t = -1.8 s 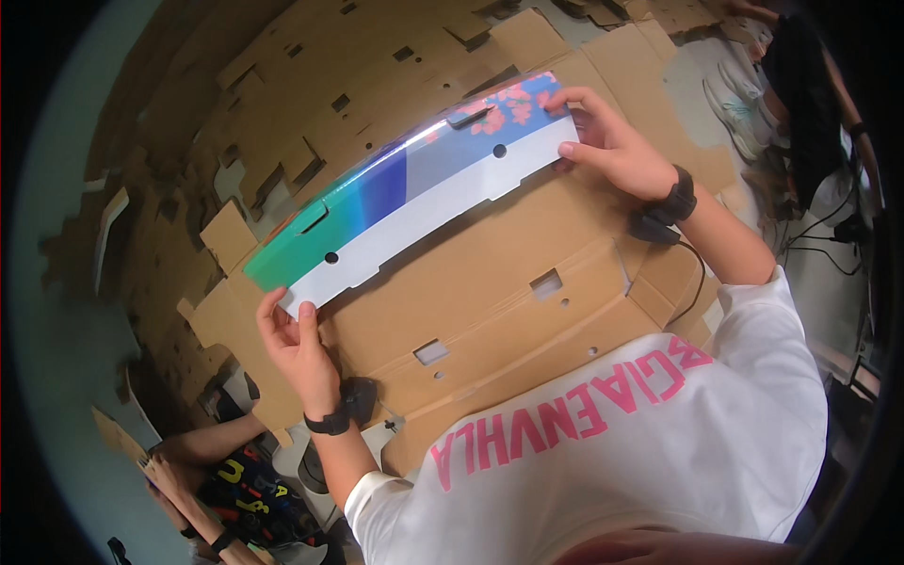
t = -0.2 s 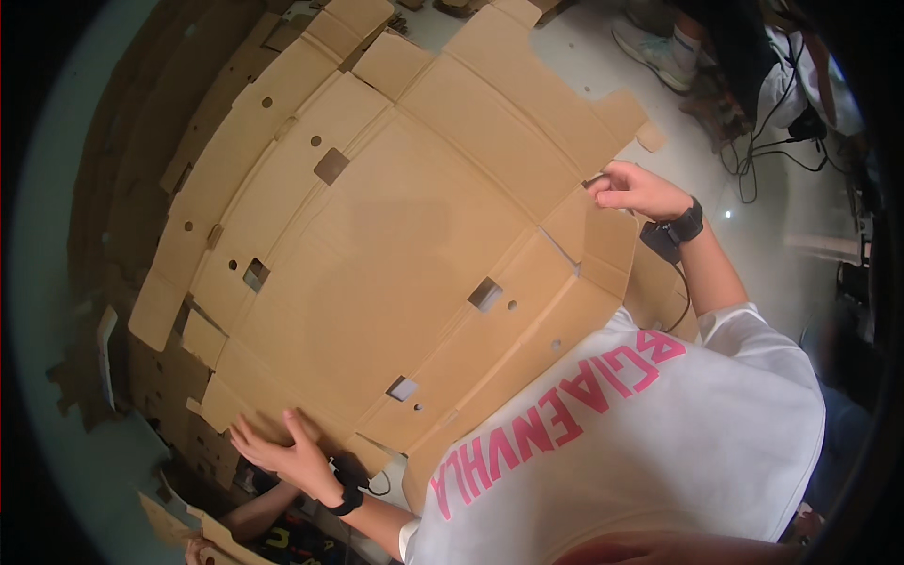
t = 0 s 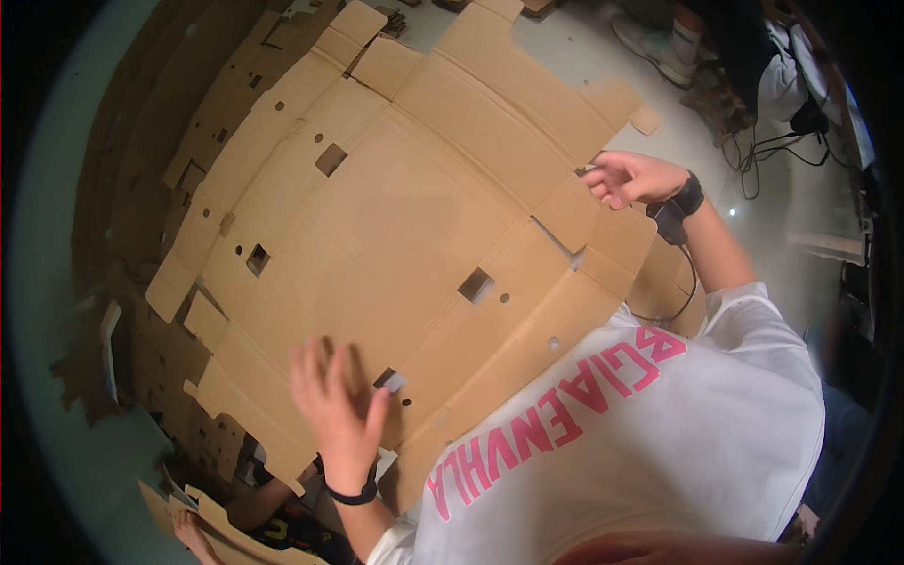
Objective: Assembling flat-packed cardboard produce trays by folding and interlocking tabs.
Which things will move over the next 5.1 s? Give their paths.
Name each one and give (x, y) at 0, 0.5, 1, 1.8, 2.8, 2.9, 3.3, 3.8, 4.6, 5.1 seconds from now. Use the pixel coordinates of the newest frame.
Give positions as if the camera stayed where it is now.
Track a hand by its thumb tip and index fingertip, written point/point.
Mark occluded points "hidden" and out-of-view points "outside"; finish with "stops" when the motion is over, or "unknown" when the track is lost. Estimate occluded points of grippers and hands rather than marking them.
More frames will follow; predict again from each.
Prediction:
die-cut cardboard tray blank: (370, 254) (355, 250) (356, 251) (351, 259) (364, 261) (364, 259) (358, 261) (360, 260) (354, 262) (357, 268)
left hand: (370, 388)/(320, 349) (440, 365)/(434, 296) (456, 357)/(452, 286) (347, 68)/(318, 48) (348, 165)/(359, 143) (337, 170)/(345, 137) (336, 181)/(352, 136) (317, 148)/(347, 137) (279, 152)/(333, 131) (168, 226)/(150, 222)
right hand: (609, 204)/(575, 172) (596, 219)/(555, 168) (571, 202)/(552, 176) (548, 198)/(537, 159) (531, 229)/(464, 201) (527, 233)/(463, 204) (522, 234)/(462, 209) (521, 233)/(454, 213) (525, 228)/(494, 154) (604, 125)/(604, 117)

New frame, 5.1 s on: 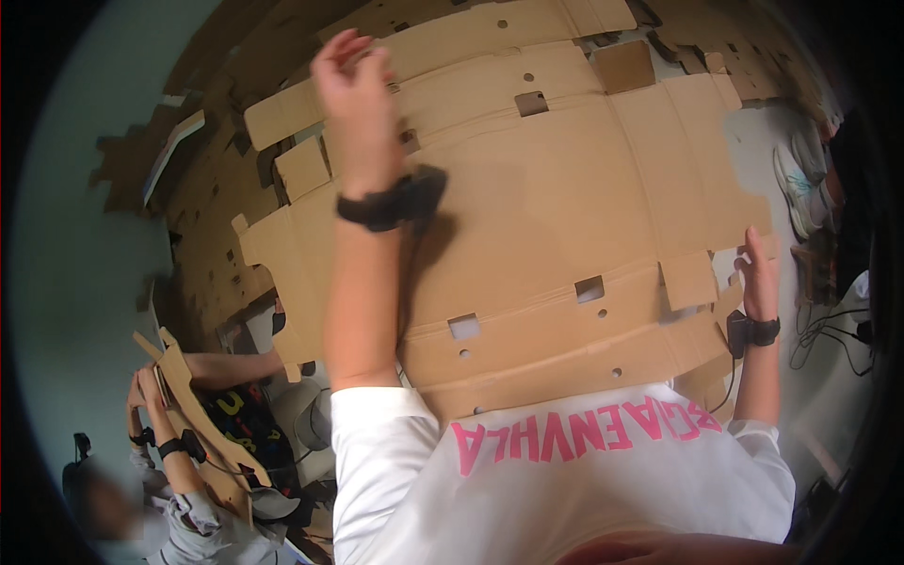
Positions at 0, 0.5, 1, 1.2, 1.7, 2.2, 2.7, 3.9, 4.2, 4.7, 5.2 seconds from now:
left hand: (381, 47)/(351, 33) (266, 508)/(263, 489) (310, 392)/(312, 395) (336, 382)/(326, 358) (368, 399)/(365, 354) (374, 350)/(363, 338) (372, 336)/(359, 327) (377, 349)/(375, 345) (375, 348)/(362, 338) (361, 363)/(329, 333) (365, 362)/(339, 332)
right hand: (749, 230)/(748, 224) (738, 250)/(725, 217) (729, 222)/(718, 186) (724, 235)/(714, 186) (713, 237)/(711, 189) (714, 248)/(711, 200) (742, 298)/(731, 246) (294, 106)/(297, 121) (321, 195)/(291, 168) (319, 199)/(301, 189) (324, 200)/(314, 196)

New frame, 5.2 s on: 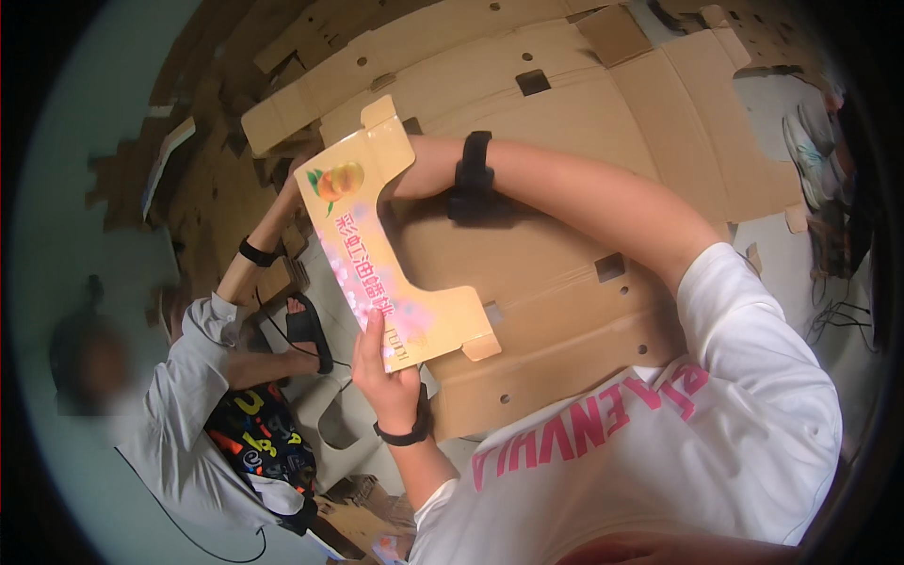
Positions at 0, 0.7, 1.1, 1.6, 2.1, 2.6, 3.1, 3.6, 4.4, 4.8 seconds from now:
die-cut cardboard tray blank: (501, 198) (523, 188) (521, 187) (508, 187) (471, 180) (521, 186) (678, 72) (680, 29) outside outside
left hand: (394, 340)/(372, 309) (401, 334)/(376, 302) (398, 333)/(370, 300) (317, 333)/(335, 308) (317, 317)/(333, 300) (313, 313)/(335, 291) (342, 221)/(363, 195) (466, 102)/(493, 101) (510, 136)/(503, 115) (518, 149)/(514, 132)
right hand: (360, 195)/(351, 192) (410, 238)/(399, 210) (411, 240)/(411, 215) (542, 320)/(535, 303) (870, 305)/(866, 275) (642, 342)/(629, 318) (760, 215)/(741, 173) (670, 99)/(664, 72) (742, 59)/(729, 50) (688, 57)/(690, 54)

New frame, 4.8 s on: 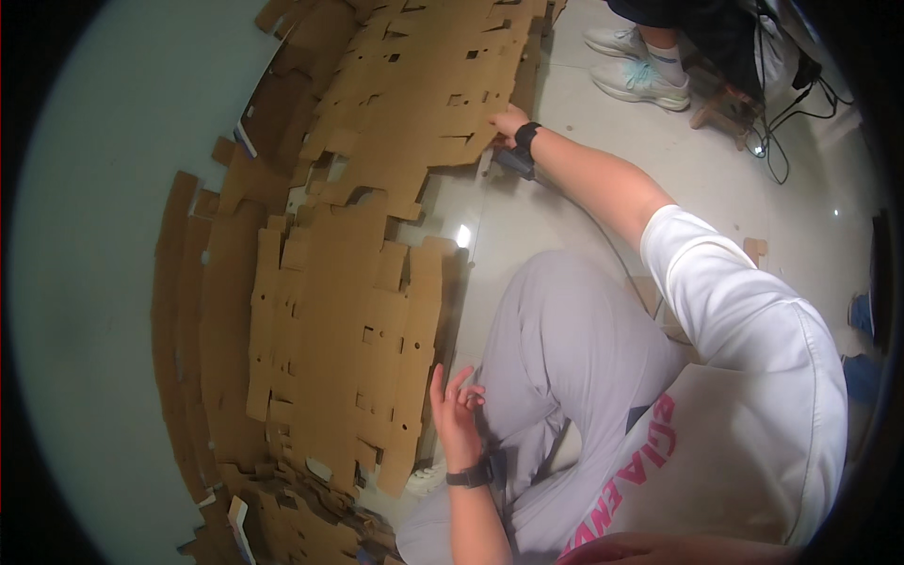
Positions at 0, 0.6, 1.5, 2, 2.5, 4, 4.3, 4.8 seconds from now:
die-cut cardboard tray blank: (417, 78) (425, 70) (421, 68) (433, 68) (434, 70) (423, 265) stops
left hand: (449, 387)/(439, 364) (452, 387)/(439, 368) (459, 384)/(448, 369) (464, 384)/(453, 368) (468, 385)/(458, 369) (415, 450)/(396, 434) (418, 448)/(397, 433) (423, 440)/(400, 433)
right hand: (484, 114)/(483, 107) (501, 65)/(499, 62) (497, 57)/(497, 58) (495, 75)/(498, 83) (512, 87)/(512, 90) (461, 274)/(424, 264) (455, 268)/(413, 260) (426, 254)/(396, 248)

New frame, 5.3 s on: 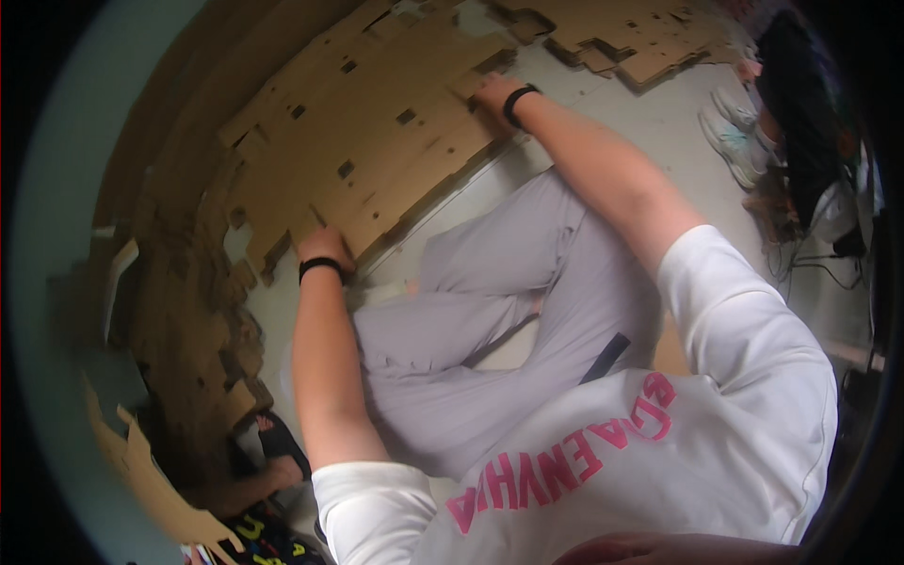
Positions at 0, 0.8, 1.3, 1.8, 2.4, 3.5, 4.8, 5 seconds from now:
left hand: (354, 271)/(333, 245) (373, 230)/(363, 218) (370, 247)/(349, 209) (354, 240)/(343, 210) (353, 221)/(343, 204) (314, 198)/(303, 191) (338, 217)/(322, 189) (348, 232)/(344, 211)
right hand: (513, 124)/(482, 101) (461, 151)/(451, 137) (492, 155)/(464, 115) (490, 151)/(461, 107) (465, 128)/(455, 106) (455, 82)/(447, 72) (453, 106)/(447, 73) (467, 123)/(452, 108)

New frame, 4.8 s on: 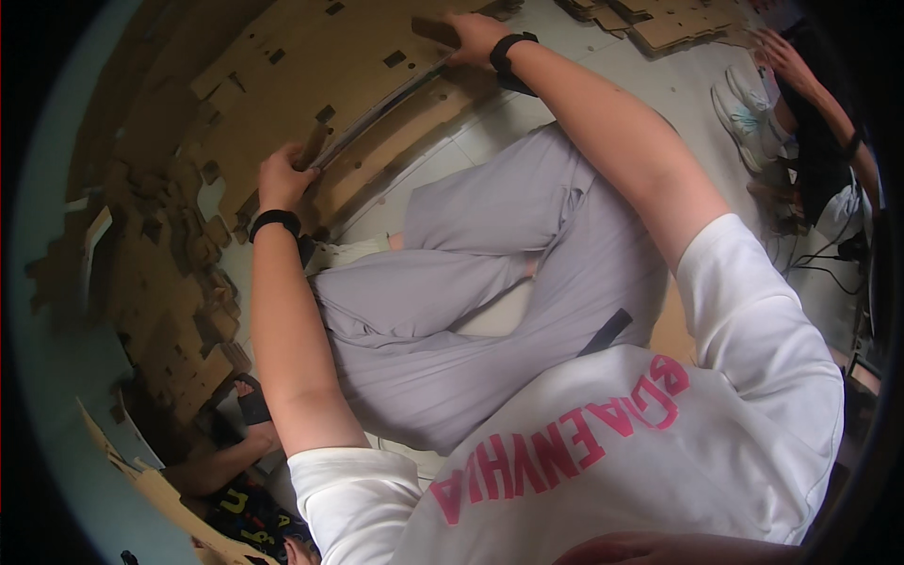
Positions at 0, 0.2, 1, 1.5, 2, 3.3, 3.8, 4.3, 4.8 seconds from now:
die-cut cardboard tray blank: (332, 68) (331, 67) (331, 68) (329, 63) (289, 16) (407, 224) stops
left hand: (311, 167)/(294, 136) (323, 182)/(319, 160) (329, 154)/(308, 137) (302, 199)/(282, 196) (152, 169)/(149, 176) (154, 179)/(151, 214) (132, 202)/(156, 189) (182, 166)/(175, 155) (186, 166)/(176, 157)
right hand: (447, 47)/(442, 13) (460, 67)/(444, 51) (438, 85)/(423, 46) (496, 28)/(498, 22) outside (643, 274)/(637, 269) (664, 287)/(648, 275) (502, 15)/(495, 10) (445, 21)/(440, 3)

